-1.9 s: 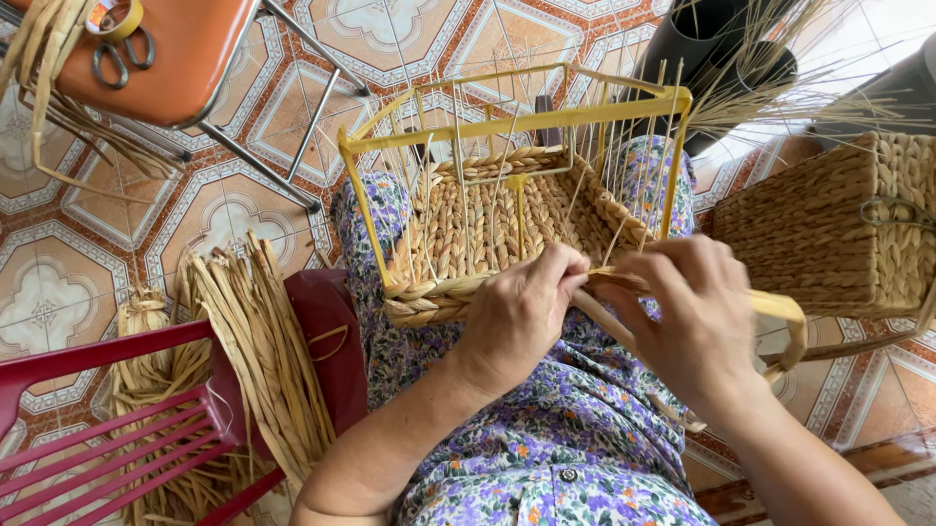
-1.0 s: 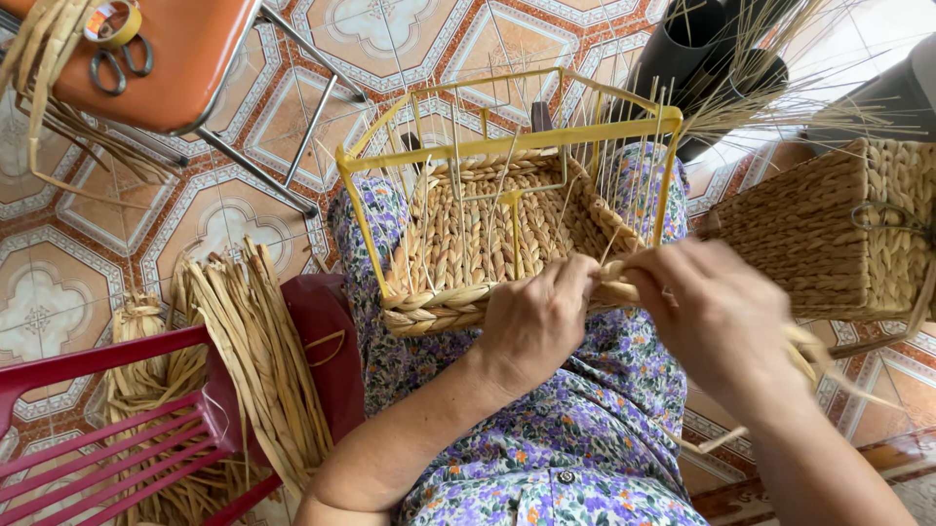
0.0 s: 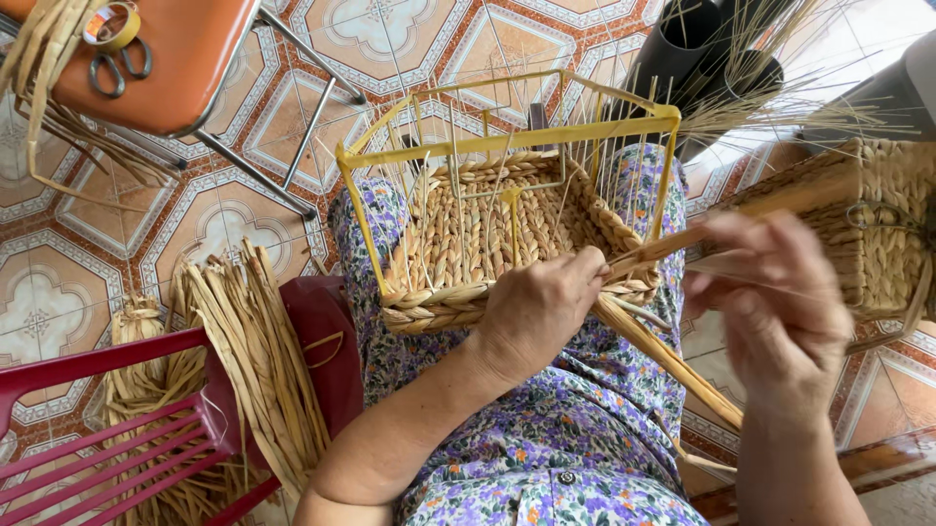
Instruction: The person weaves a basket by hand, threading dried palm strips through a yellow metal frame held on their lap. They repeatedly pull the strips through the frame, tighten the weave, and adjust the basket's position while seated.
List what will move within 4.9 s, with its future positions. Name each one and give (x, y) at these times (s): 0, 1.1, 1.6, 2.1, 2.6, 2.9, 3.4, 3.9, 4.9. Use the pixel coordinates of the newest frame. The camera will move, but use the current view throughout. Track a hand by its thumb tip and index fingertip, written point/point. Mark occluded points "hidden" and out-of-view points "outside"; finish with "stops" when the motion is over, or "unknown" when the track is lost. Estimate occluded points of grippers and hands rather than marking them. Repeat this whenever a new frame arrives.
narrow dried palm strip: (665, 358) (739, 290) (839, 356) (680, 372) (678, 384) (685, 385) (788, 219) (530, 91) (661, 229)
wide dried palm strip: (746, 212) (653, 324) (789, 198) (757, 263) (646, 276) (692, 284) (692, 321) (684, 351) (684, 343)
left hand: (603, 278)/(590, 279) (589, 271)/(587, 238) (618, 266)/(605, 262) (623, 265)/(619, 262) (632, 263)/(632, 252) (629, 296)/(616, 255) (645, 274)/(636, 276) (634, 259)/(624, 252) (637, 253)/(624, 252)
right hand: (754, 299)/(770, 233) (663, 359)/(655, 303) (654, 314)/(651, 291) (693, 323)/(672, 312) (661, 285)/(666, 270) (686, 323)/(698, 308) (689, 239)/(710, 218) (678, 240)/(675, 197) (686, 196)/(675, 193)

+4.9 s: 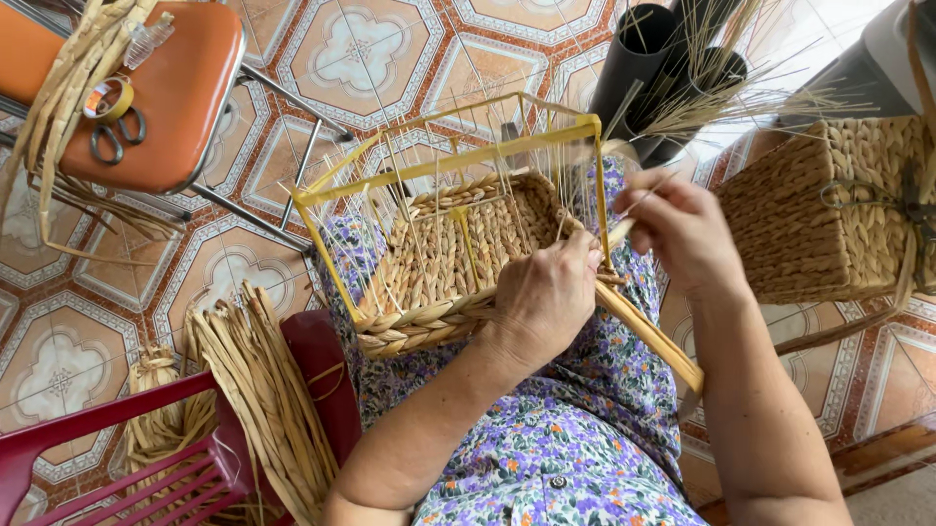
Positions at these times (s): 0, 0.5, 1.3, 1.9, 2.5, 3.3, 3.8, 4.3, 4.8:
narrow dried palm strip: (622, 231) (758, 253) (438, 231) (411, 267) (610, 367) (598, 391) (431, 204) (407, 307) (441, 219)
wide dried palm strip: (651, 336) (655, 336) (630, 273) (634, 198) (570, 199) (452, 397) (459, 432) (497, 463) (492, 460)
left hand: (596, 256)/(586, 256) (578, 240)/(574, 212) (599, 260)/(605, 256) (594, 244)/(595, 234) (584, 237)/(563, 204) (359, 475)/(404, 483) (562, 278)/(567, 280) (557, 292)/(567, 264) (564, 275)/(554, 281)
right hand: (639, 198)/(629, 197) (799, 253)/(803, 260) (637, 271)/(636, 257) (621, 246)/(628, 221) (614, 274)/(598, 244) (607, 293)/(594, 251) (597, 258)/(595, 244) (585, 259)/(582, 250) (580, 264)/(580, 256)

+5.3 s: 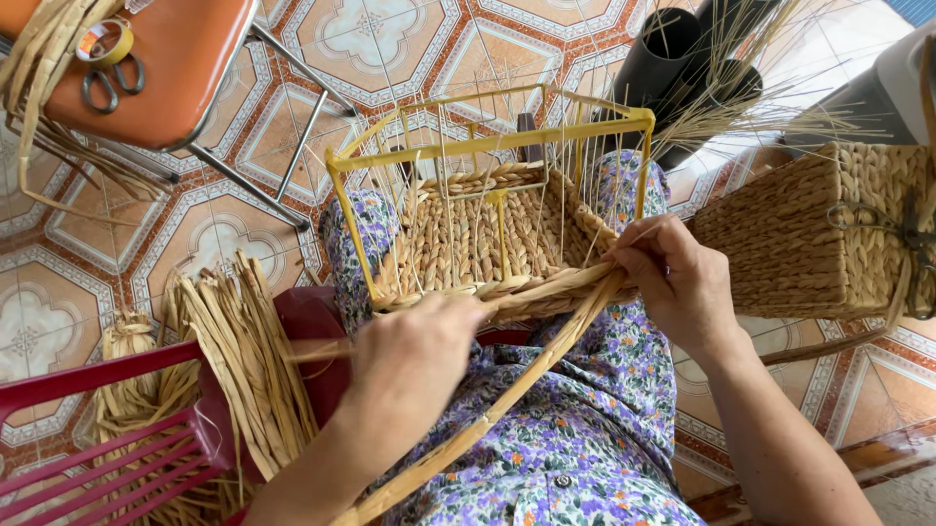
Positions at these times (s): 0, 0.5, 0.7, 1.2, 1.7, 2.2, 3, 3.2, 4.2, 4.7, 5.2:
narrow dried palm strip: (490, 295) (345, 326) (350, 301) (402, 311) (512, 310) (559, 297) (412, 274) (480, 296) (372, 325) (506, 315) (513, 288)
wide dried palm strip: (497, 409) (396, 404) (436, 299) (336, 228) (389, 310) (352, 316) (540, 304) (512, 323) (344, 267) (293, 321) (343, 365)
left hand: (483, 309)/(472, 296) (551, 286)/(558, 280) (526, 230)/(562, 222) (571, 258)/(583, 265) (493, 296)/(487, 283) (532, 293)/(535, 278) (521, 291)/(517, 278) (484, 300)/(478, 278) (550, 287)/(548, 270) (483, 305)/(458, 255) (484, 321)/(499, 284)
right hand: (624, 251)/(628, 246) (605, 289)/(601, 258) (598, 264)/(606, 250) (611, 253)/(607, 248) (590, 259)/(596, 258) (577, 288)/(569, 257) (575, 274)/(570, 265) (577, 259)/(578, 256) (568, 266)/(570, 258) (540, 281)/(535, 266) (560, 271)/(556, 261)

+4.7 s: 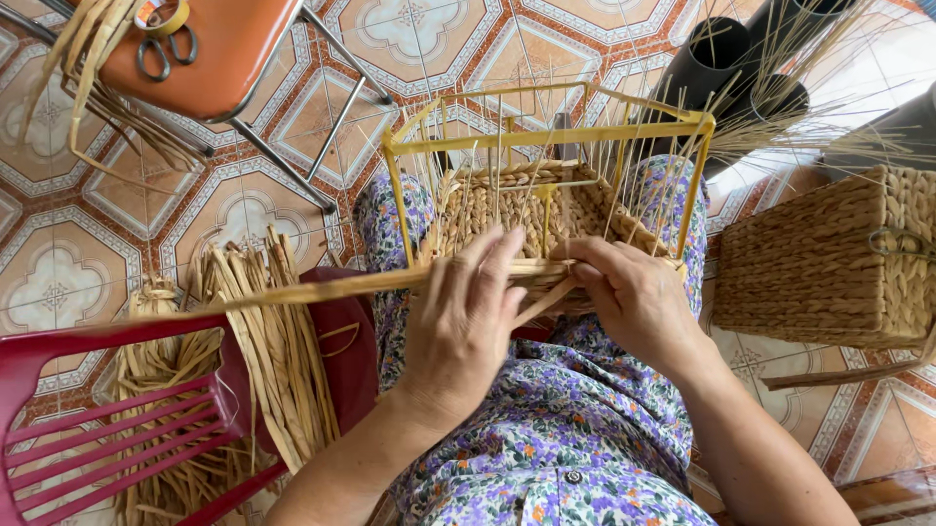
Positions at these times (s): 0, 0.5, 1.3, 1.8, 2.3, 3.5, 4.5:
woven basket with yellow metal frame: (544, 207) (544, 213) (535, 211) (535, 210) (539, 218) (569, 219) (568, 214)
narrow dried palm strip: (541, 304) (553, 277) (553, 169) (497, 236) (438, 292) (476, 405) (480, 240)
wide dried palm strip: (336, 288) (378, 337) (466, 317) (528, 303) (495, 328) (352, 121) (400, 318)
left hand: (524, 290)/(507, 237) (518, 308)/(538, 272) (541, 238)/(538, 231) (455, 285)/(454, 255) (432, 305)/(412, 273) (527, 281)/(538, 281) (410, 243)/(457, 234)
right hand: (578, 273)/(574, 259) (601, 264)/(599, 254) (557, 261)/(561, 253) (560, 254)/(567, 232) (571, 253)/(577, 218) (563, 271)/(559, 264) (519, 276)/(519, 261)

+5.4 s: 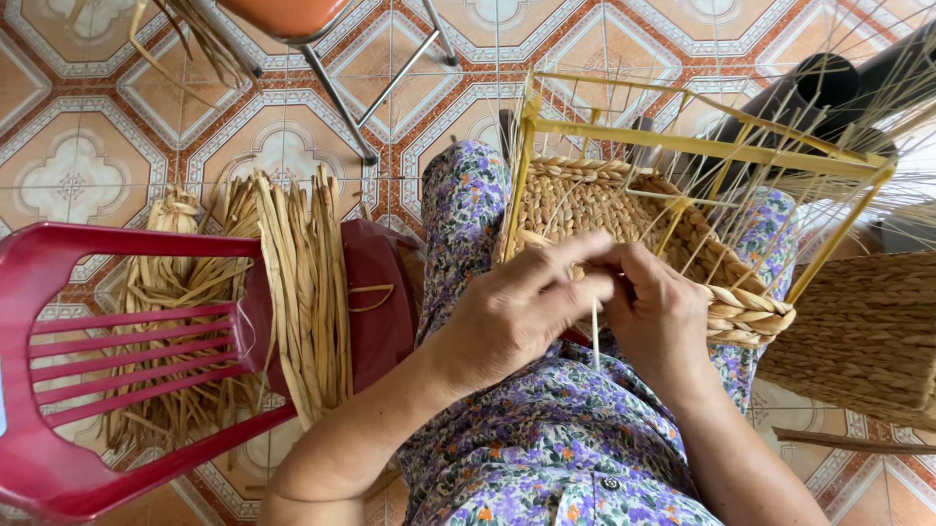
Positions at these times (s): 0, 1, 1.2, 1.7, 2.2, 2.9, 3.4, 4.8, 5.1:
woven basket with yellow metal frame: (665, 226) (638, 189) (639, 190) (647, 206) (647, 206) (671, 220) stops
narrow dried palm strip: (595, 333) (529, 251) (529, 251) (529, 251) (529, 251) (521, 269) (474, 256) (541, 283) (557, 296)
wide dried palm strip: (534, 241) (518, 317) (518, 317) (518, 317) (518, 317) (364, 346) (375, 331) (476, 202) (404, 205)
long dried palm strip: hidden (283, 287) (270, 279) (276, 280) (420, 358) (573, 311) (585, 308) (341, 385) (490, 343)
left hand: (593, 308)/(598, 290) (275, 285)/(267, 285) (262, 277)/(262, 276) (261, 314)/(272, 307) (283, 309)/(286, 292) (552, 335)/(563, 306) (589, 291)/(590, 279) (571, 310)/(551, 280) (582, 250)/(576, 246)
right hand: (601, 274)/(606, 258) (768, 295)/(751, 296) (761, 288)/(748, 293) (612, 314)/(608, 276) (614, 316)/(612, 309) (638, 294)/(642, 253) (629, 315)/(640, 307) (577, 272)/(583, 259) (601, 264)/(603, 255)

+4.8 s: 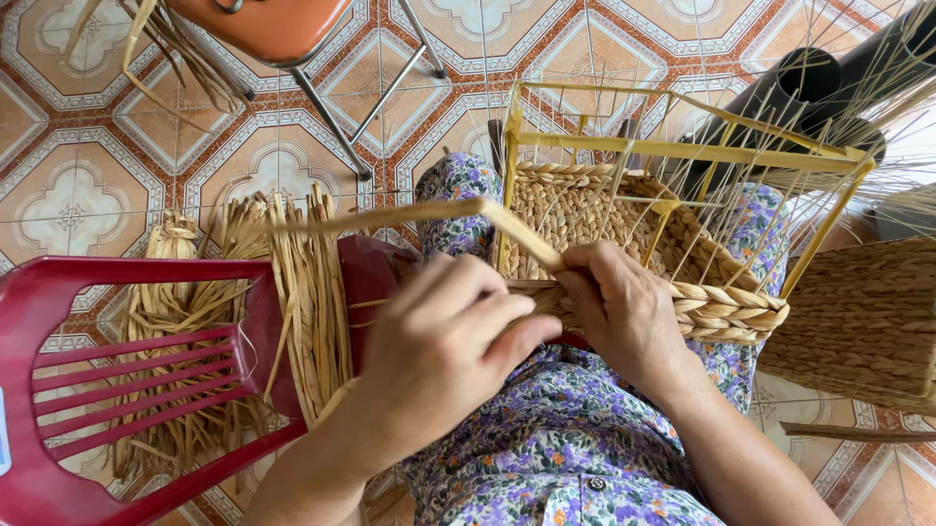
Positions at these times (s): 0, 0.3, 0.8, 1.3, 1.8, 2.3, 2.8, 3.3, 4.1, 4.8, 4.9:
woven basket with yellow metal frame: (655, 219) (661, 217) (662, 217) (660, 217) (655, 215) (669, 221) (666, 216) (667, 218) (674, 223) (665, 215) (662, 219)
narrow dried palm strip: (534, 286) (551, 298) (506, 310) (518, 271) (530, 231) hidden hidden hidden hidden (486, 288) (486, 288)
wide dried palm strip: (468, 209) (398, 216) (483, 289) (317, 354) (330, 387) (310, 162) (336, 311) (242, 384) (530, 130) (470, 200) (430, 199)
long dried palm strip: (339, 397) (485, 349) (469, 389) (521, 278) (369, 246) (461, 357) (495, 318) (507, 276) (449, 332) stops
left hand: (557, 312)/(537, 284) (568, 253)/(562, 248) (480, 273)/(470, 254) (484, 302)/(502, 278) (541, 293)/(516, 281) (526, 247)/(558, 262) (487, 302)/(472, 288) (465, 300)/(471, 285) (486, 253)/(495, 223) (446, 229)/(459, 242) (419, 224)/(432, 219)
right hand: (566, 274)/(571, 261) (590, 265)/(591, 256) (566, 267)/(566, 260) (555, 307)/(558, 261) (547, 269)/(555, 252) (558, 261)/(558, 242) (540, 263)/(543, 255) (536, 289)/(536, 263) (535, 244)/(546, 235) (673, 261)/(659, 243) (727, 264)/(716, 253)

